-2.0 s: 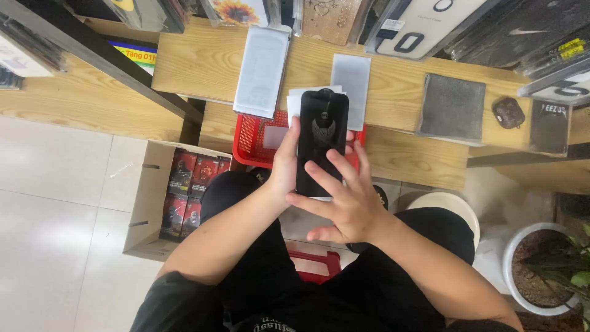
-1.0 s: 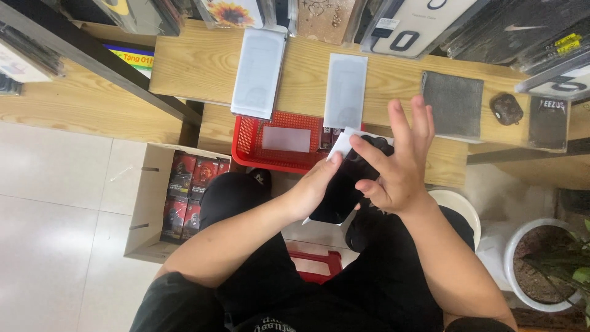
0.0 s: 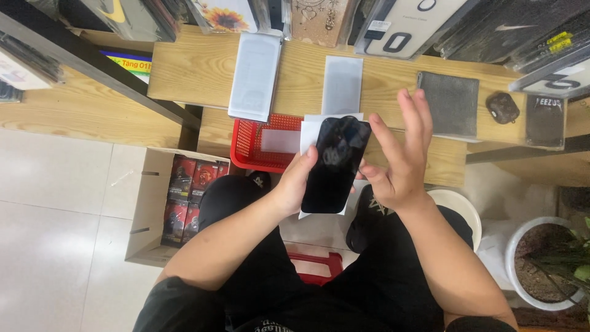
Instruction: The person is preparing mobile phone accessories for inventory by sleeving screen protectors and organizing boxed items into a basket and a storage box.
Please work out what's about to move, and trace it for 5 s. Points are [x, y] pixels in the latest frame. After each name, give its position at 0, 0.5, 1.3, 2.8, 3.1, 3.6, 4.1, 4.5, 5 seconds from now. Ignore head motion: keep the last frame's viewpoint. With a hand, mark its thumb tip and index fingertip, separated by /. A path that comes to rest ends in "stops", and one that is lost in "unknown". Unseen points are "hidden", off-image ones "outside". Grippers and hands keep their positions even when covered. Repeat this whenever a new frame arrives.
black glass screen protector: [335, 166] [338, 165] [287, 124] [289, 131] [303, 136] [321, 148] [344, 162] [355, 168] [377, 159]
white paper sleeve: [324, 162] [325, 162] [280, 129] [286, 141] [295, 145] [301, 151] [327, 167] [337, 169] [326, 162]
left hand: [319, 143]/[356, 147] [322, 135]/[345, 142] [256, 101]/[303, 95] [245, 99]/[310, 96] [270, 105]/[313, 100] [314, 133]/[315, 108] [352, 189]/[334, 104] [366, 207]/[354, 121] [354, 179]/[338, 115]
right hand: [362, 173]/[370, 114] [370, 178]/[369, 112] [335, 213]/[318, 161] [334, 222]/[322, 174] [328, 236]/[313, 188] [334, 241]/[315, 195] [357, 215]/[339, 168] [382, 178]/[375, 128] [420, 134]/[382, 105]

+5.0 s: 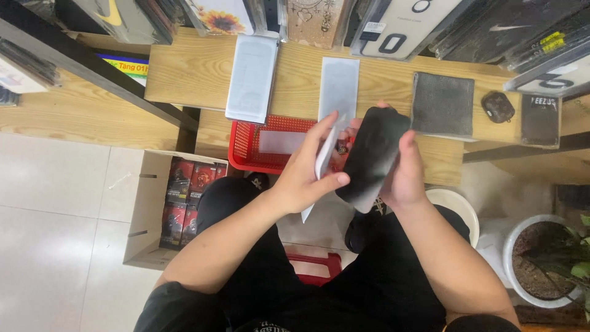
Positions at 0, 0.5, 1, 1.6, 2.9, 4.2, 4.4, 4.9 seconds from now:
black glass screen protector: [373, 159] [387, 161] [384, 159] [383, 156] [382, 159] [315, 133] [316, 135] [322, 141]
white paper sleeve: [323, 161] [316, 156] [319, 157] [321, 155] [318, 153] [300, 158] stops
left hand: [350, 178]/[334, 115] [323, 147]/[323, 105] [317, 140]/[326, 108] [320, 140]/[328, 108] [334, 140]/[327, 102] [287, 115]/[334, 125] [290, 116]/[333, 126] [295, 132]/[329, 133]
right hand: [415, 133]/[377, 104] [435, 132]/[384, 105] [429, 136]/[384, 107] [427, 124]/[380, 103] [427, 134]/[379, 107] [382, 135]/[357, 124] [375, 138]/[350, 127] [362, 145]/[343, 137]

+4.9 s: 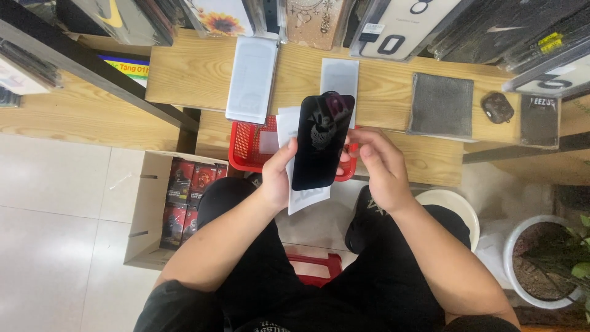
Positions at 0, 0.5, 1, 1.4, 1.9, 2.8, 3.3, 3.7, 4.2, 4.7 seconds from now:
black glass screen protector: [322, 141] [323, 143] [315, 139] [311, 136] [322, 145] [357, 161] [387, 157] [383, 162] [409, 139] [396, 134]
white paper sleeve: [303, 160] [304, 162] [303, 160] [300, 157] [305, 162] [339, 166] [338, 154] [336, 160] [328, 179] [325, 157]
left hand: [294, 133]/[329, 133] [298, 134]/[336, 133] [292, 125]/[331, 129] [291, 124]/[331, 132] [297, 129]/[344, 140] [346, 161]/[368, 141] [333, 153]/[334, 159] [335, 159]/[338, 154] [333, 150]/[339, 147] [335, 150]/[342, 148]
right hand: [361, 146]/[342, 137] [354, 150]/[338, 144] [357, 147]/[342, 137] [356, 147]/[341, 136] [359, 149]/[340, 140] [356, 154]/[379, 110] [416, 156]/[414, 100] [414, 147]/[399, 105] [460, 124]/[436, 95] [441, 123]/[429, 105]

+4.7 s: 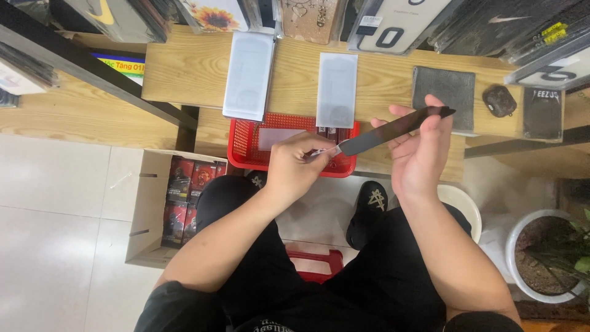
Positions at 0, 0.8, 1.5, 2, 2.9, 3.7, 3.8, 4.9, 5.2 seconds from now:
black glass screen protector: [395, 130] [382, 133] [339, 145] [328, 158] [329, 169] hidden hidden hidden hidden
white paper sleeve: [323, 154] [322, 161] [320, 171] [321, 181] [325, 180] [331, 174] [332, 171] [307, 157] [317, 149]
left hand: [333, 147]/[339, 146] [331, 153]/[340, 149] [334, 150]/[338, 145] [334, 140]/[336, 144] [324, 133]/[336, 143] [333, 146]/[340, 132] [343, 156]/[343, 141] [278, 106]/[291, 117] [300, 120]/[307, 129]
right hand: [441, 118]/[429, 100] [408, 119]/[425, 102] [352, 143]/[372, 111] [338, 163]/[354, 117] [339, 167]/[352, 130] [343, 160]/[348, 139] [346, 156]/[350, 139] [299, 191]/[301, 199] [306, 192]/[305, 198]

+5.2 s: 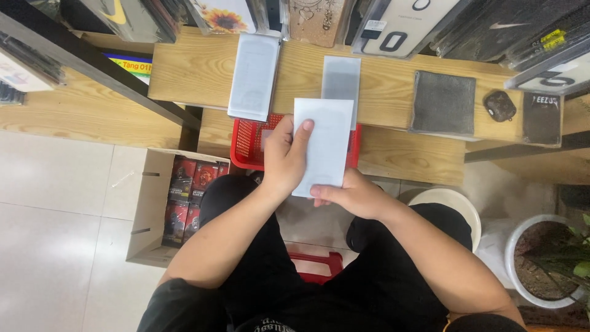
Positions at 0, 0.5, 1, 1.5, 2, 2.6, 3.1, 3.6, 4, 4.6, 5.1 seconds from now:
white paper sleeve: [321, 148] [342, 172] [336, 177] [304, 148] [302, 110] [253, 78] stops
white paper sleeve: [341, 90] [341, 90] [341, 90] [341, 90] [341, 90] [341, 90] [339, 101] [312, 140] [317, 144] [330, 167] [329, 171]
left hand: [305, 120]/[311, 129] [340, 148]/[334, 153] [347, 143]/[339, 153] [275, 103]/[291, 120] [298, 110]/[275, 78] [268, 90]/[249, 71] [275, 95]/[250, 70] [283, 111]/[343, 114] [314, 124]/[328, 119] [297, 146]/[366, 171] [303, 148]/[366, 172]
right hand: [309, 190]/[308, 196] [352, 145]/[345, 155] [351, 142]/[345, 158] [309, 180]/[309, 194] [320, 160]/[319, 172] [341, 138]/[339, 109] [355, 124]/[347, 115] [333, 185]/[336, 173] [330, 209]/[323, 197] [319, 199]/[323, 213] [320, 204]/[322, 216]

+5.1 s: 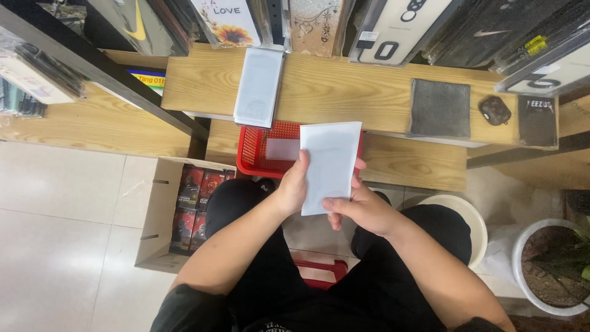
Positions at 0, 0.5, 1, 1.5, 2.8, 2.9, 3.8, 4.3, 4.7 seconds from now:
white paper sleeve: [329, 168] [332, 166] [331, 173] [338, 169] [357, 201] [358, 201] [369, 198] [376, 201] [367, 191]
black glass screen protector: hidden [334, 158] [337, 155] [341, 152] [365, 184] [365, 184] [396, 172] [396, 174] [444, 103]
left hand: [303, 144]/[364, 168] [306, 152]/[362, 176] [313, 154]/[360, 170] [332, 159]/[364, 168] [366, 201]/[378, 169] [371, 195]/[372, 161] [346, 221]/[360, 198] [362, 227]/[373, 209] [351, 222]/[369, 198]
right hand: [321, 201]/[324, 212] [322, 196]/[323, 198] [322, 201]/[326, 213] [330, 194]/[325, 189] [389, 152]/[389, 156] [389, 151]/[390, 154] [436, 133]/[428, 136] [454, 122]/[419, 120] [525, 54]/[485, 53]

